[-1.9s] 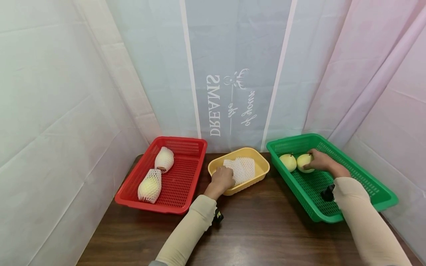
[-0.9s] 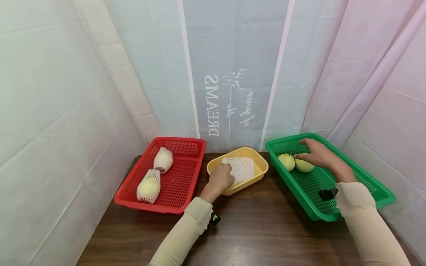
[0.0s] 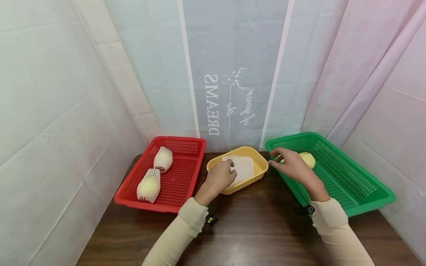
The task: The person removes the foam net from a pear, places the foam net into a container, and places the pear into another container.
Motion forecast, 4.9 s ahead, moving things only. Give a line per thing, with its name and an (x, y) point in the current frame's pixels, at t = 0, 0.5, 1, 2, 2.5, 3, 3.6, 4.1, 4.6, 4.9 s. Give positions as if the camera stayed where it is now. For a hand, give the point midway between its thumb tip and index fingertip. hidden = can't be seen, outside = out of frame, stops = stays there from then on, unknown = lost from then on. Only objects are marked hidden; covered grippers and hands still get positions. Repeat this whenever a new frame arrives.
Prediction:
left hand: (237, 170) (233, 167) (226, 164) (209, 155) (201, 152) (194, 151) (183, 153) (177, 151) (171, 152) (169, 154)
right hand: (273, 160) (258, 166) (241, 169) (209, 171) (204, 170) (202, 169) stops

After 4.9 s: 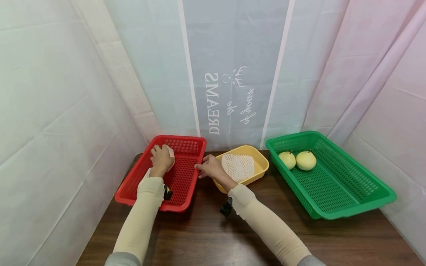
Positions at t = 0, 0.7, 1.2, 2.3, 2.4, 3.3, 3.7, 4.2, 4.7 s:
pale yellow pear: (166, 157) (170, 156) (171, 156) (172, 155) (173, 156) (174, 152) (177, 150) (182, 149) (188, 148)
white foam net sleeve: (168, 155) (173, 155) (173, 155) (174, 155) (174, 155) (176, 151) (178, 150) (184, 149) (192, 147)
left hand: (170, 154) (175, 154) (174, 156) (176, 156) (176, 156) (178, 151) (180, 150) (184, 149) (191, 148)

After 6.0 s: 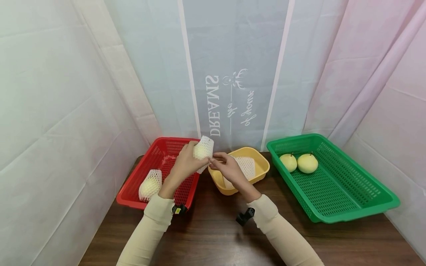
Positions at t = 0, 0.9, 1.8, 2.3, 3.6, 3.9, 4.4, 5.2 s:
pale yellow pear: (202, 152) (212, 159) (222, 166) (226, 174) (235, 196) (236, 199) (237, 204) (238, 207)
white foam net sleeve: (204, 151) (214, 157) (222, 164) (227, 172) (236, 194) (237, 198) (238, 203) (238, 206)
left hand: (207, 152) (218, 157) (224, 165) (228, 172) (238, 197) (239, 200) (241, 205) (243, 206)
right hand: (214, 158) (223, 161) (234, 167) (240, 175) (247, 196) (248, 200) (248, 205) (248, 209)

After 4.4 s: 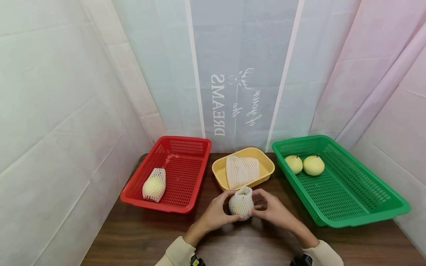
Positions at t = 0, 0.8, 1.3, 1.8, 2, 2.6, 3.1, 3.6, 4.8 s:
white foam net sleeve: (242, 204) (242, 207) (242, 209) (242, 210) stops
right hand: (252, 207) (252, 210) (253, 204) (250, 196) (246, 198) (247, 204) (247, 206) stops

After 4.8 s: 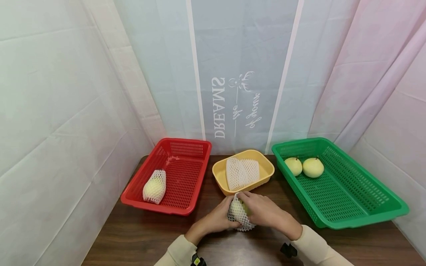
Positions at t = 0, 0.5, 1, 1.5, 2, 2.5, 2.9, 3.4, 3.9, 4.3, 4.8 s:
pale yellow pear: (242, 211) (242, 211) (243, 209) (245, 205) (245, 203) (245, 201) (246, 198) (247, 195) (247, 192) (248, 188) (250, 185)
right hand: (246, 210) (248, 208) (248, 207) (250, 205) (249, 204) (248, 202) (248, 201) (248, 198) (248, 194) (249, 190) (251, 186)

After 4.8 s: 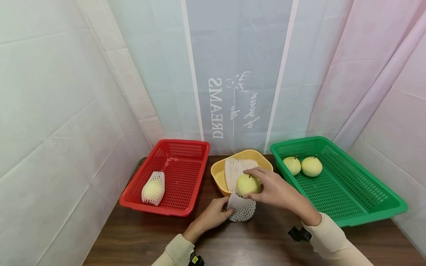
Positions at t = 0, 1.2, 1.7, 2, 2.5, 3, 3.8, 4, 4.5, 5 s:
pale yellow pear: (248, 185) (257, 172) (261, 169) (264, 167) (269, 163) (274, 160) (282, 156) (285, 156) (289, 156) (294, 159)
white foam net sleeve: (241, 208) (238, 197) (236, 189) (236, 184) (237, 178) (238, 173) (241, 168) (242, 168) (244, 167) (245, 167)
left hand: (240, 209) (237, 200) (232, 196) (232, 194) (235, 188) (236, 184) (237, 180) (238, 179) (240, 177) (242, 176)
right hand: (249, 186) (258, 173) (262, 169) (264, 167) (271, 163) (276, 159) (283, 155) (285, 154) (290, 154) (297, 156)

